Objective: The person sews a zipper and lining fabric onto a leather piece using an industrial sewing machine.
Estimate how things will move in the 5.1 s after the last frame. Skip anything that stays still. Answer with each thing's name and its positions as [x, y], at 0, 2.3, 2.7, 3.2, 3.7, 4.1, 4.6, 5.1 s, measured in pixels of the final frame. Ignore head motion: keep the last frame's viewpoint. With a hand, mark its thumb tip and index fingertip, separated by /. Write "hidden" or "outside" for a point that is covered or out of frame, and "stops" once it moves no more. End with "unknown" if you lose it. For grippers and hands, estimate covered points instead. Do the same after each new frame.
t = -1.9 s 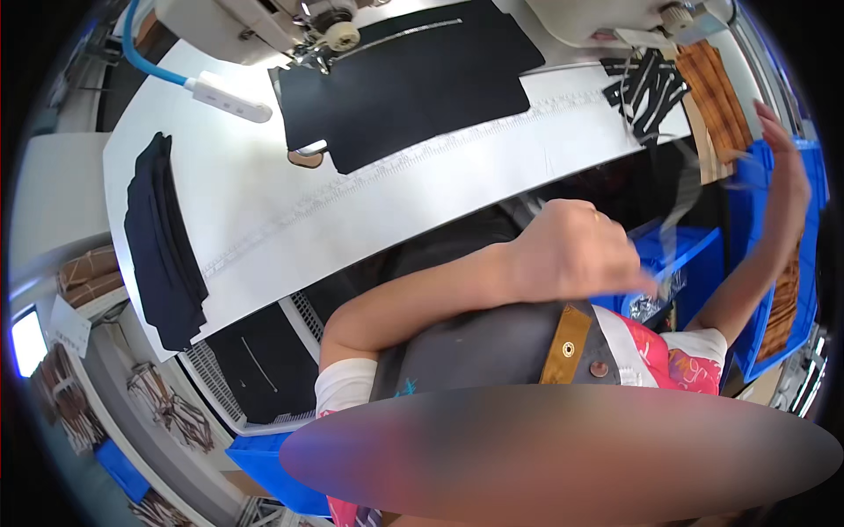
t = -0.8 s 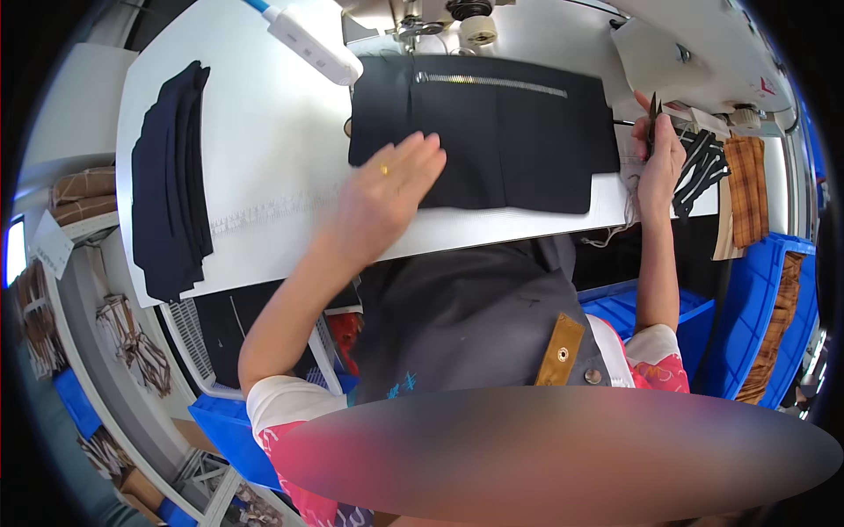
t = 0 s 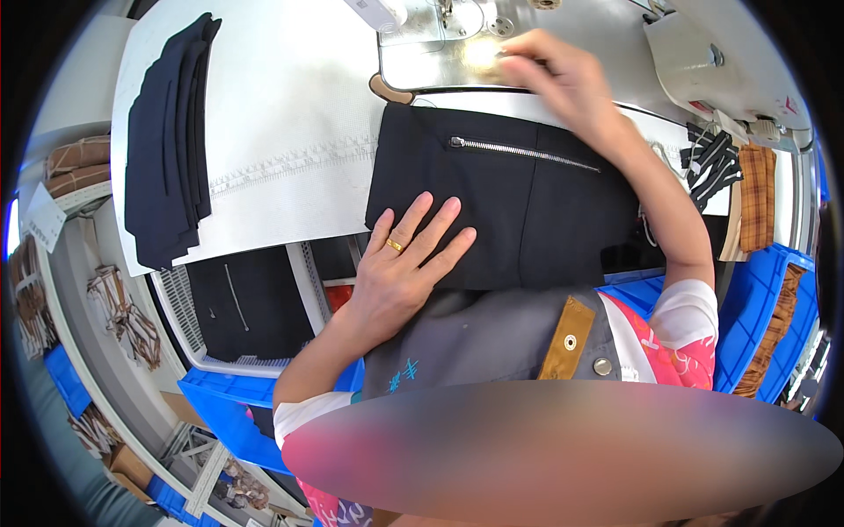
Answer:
black leather panel with sewn-in zipper: [501, 200] hidden [258, 315] stops
metal thread snips: [514, 57] [629, 36] stops
black leather panel with slot: [161, 148] [207, 143] [290, 147] stops
orange plaid lining piece: [757, 195] [753, 187] [756, 194] [631, 148] [506, 143] [504, 144] [507, 139] [513, 168]
left hand: [425, 269]/[466, 237] [251, 149]/[235, 169] [552, 298]/[591, 258] [572, 369]/[596, 359] [424, 185]/[433, 168] [421, 168]/[434, 144] [428, 208]/[439, 180] [454, 160]/[437, 113]
right hand: [508, 72]/[507, 53] [751, 186]/[747, 185] [745, 187]/[745, 184] [615, 179]/[611, 163] [575, 180]/[577, 170] [568, 137]/[581, 139] [481, 239]/[491, 149] [571, 249]/[578, 241]

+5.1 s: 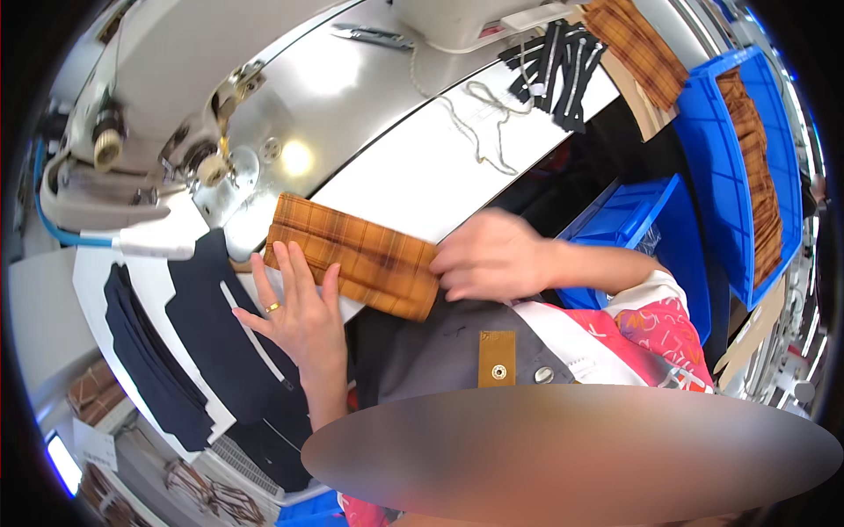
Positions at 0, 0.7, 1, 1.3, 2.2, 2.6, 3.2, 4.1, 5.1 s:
orange plaid lining piece: [353, 256] [339, 252] [343, 248] [340, 234] [348, 237] [350, 234] [338, 229] [335, 217] [349, 226]
black zipper with metal teeth: hidden [569, 73] [603, 56] [389, 268] [332, 247] [332, 246] [318, 245] [326, 234] [327, 239]
left hand: [328, 267]/[288, 246] [308, 254]/[281, 218] [307, 251]/[286, 218] [312, 236]/[289, 202] [287, 225]/[283, 203] [290, 226]/[283, 206] [278, 218]/[280, 199] [281, 210]/[278, 191] [320, 234]/[282, 195]
right hand: [461, 273]/[458, 264] [571, 41]/[553, 27] [608, 31]/[597, 13] [384, 226]/[350, 234] [329, 220]/[312, 217] [329, 215]/[305, 212] [375, 261]/[357, 257] [389, 278]/[370, 278] [330, 220]/[296, 194]

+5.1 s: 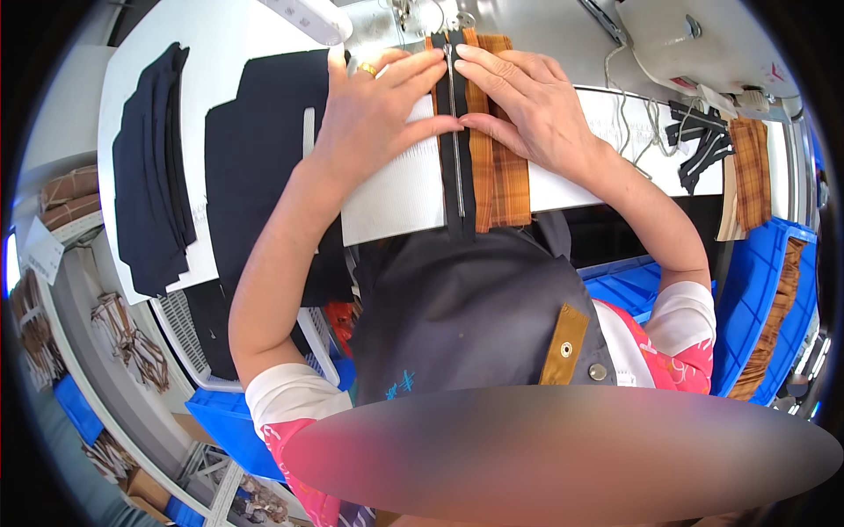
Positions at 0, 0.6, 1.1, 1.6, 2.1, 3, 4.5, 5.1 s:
black leather panel with slot: [264, 161] [264, 161] [264, 161] [264, 161] [310, 178] [396, 123] [392, 146] [395, 148]
orange plaid lining piece: [488, 137] [486, 137] [487, 139] [497, 129] [538, 138] [531, 136] [505, 130] [507, 134]
black zipper with metal teeth: [456, 134] [456, 134] [456, 136] [466, 127] [514, 136] [501, 134] [454, 133] [454, 129]
left hand: [448, 126]/[437, 66] [434, 106]/[432, 73] [430, 100]/[434, 67] [373, 223]/[351, 141] [336, 265]/[345, 242] [411, 218]/[438, 173] [447, 255]/[438, 212] [421, 239]/[447, 215]
right hand: [471, 121]/[464, 74] [469, 119]/[455, 71] [469, 119]/[457, 74] [471, 118]/[464, 66] [520, 122]/[522, 73] [510, 128]/[512, 75] [467, 114]/[450, 56] [473, 115]/[453, 62]

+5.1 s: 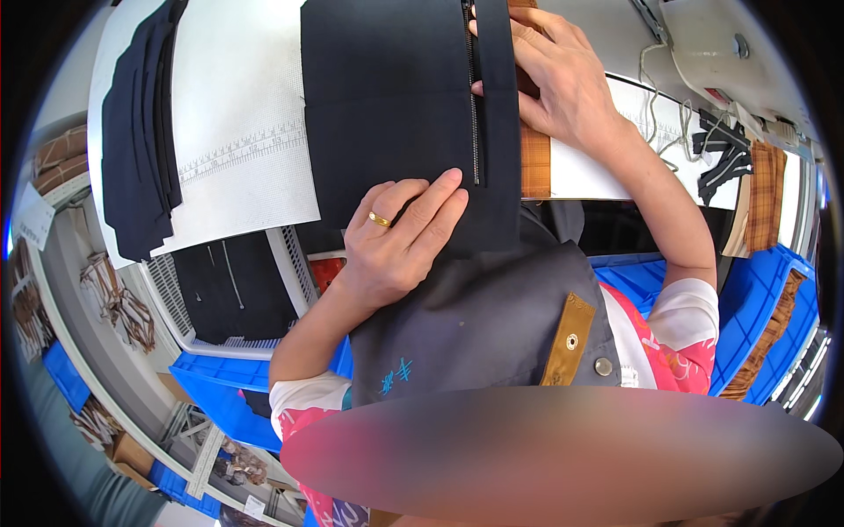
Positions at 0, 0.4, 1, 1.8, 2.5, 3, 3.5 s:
black leather panel with slot: [409, 112] [412, 114] [411, 113] [421, 126] [424, 127] [426, 123] [427, 115]
left hand: [426, 215]/[458, 191] [431, 216]/[456, 195] [422, 223]/[457, 193] [458, 93]/[453, 42] [460, 64]/[461, 21] stops
right hand: [498, 87]/[483, 27] [501, 91]/[488, 31] [503, 92]/[490, 29] [495, 84]/[486, 28] [508, 94]/[493, 33] [508, 83]/[494, 38] [492, 59]/[487, 11]

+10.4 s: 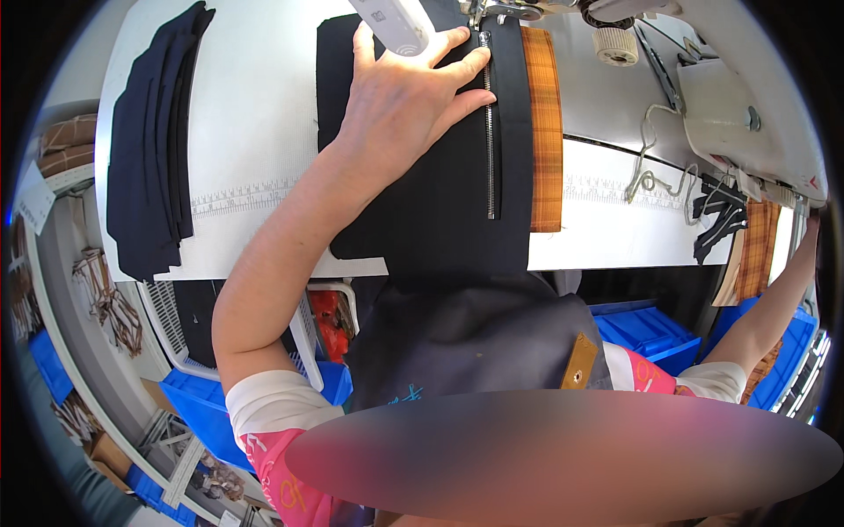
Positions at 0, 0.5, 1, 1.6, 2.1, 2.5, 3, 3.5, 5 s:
black leather panel with slot: [438, 155] [421, 158] [444, 143] [468, 141] [469, 139] [465, 142] [467, 138] [469, 137] [470, 128]
orange plaid lining piece: [545, 132] [524, 129] [545, 116] [571, 142] stops
black zipper with metal teeth: [489, 129] [470, 129] [492, 116] [519, 121] [518, 120] [517, 120] [517, 118] [520, 118] [516, 109]
left hand: [537, 81]/[540, 41] [530, 83]/[534, 43] [499, 84]/[499, 43] [510, 87]/[513, 44] [509, 85]/[511, 44] [509, 85]/[512, 41] [508, 85]/[513, 44] [508, 86]/[514, 43] [507, 84]/[509, 49]

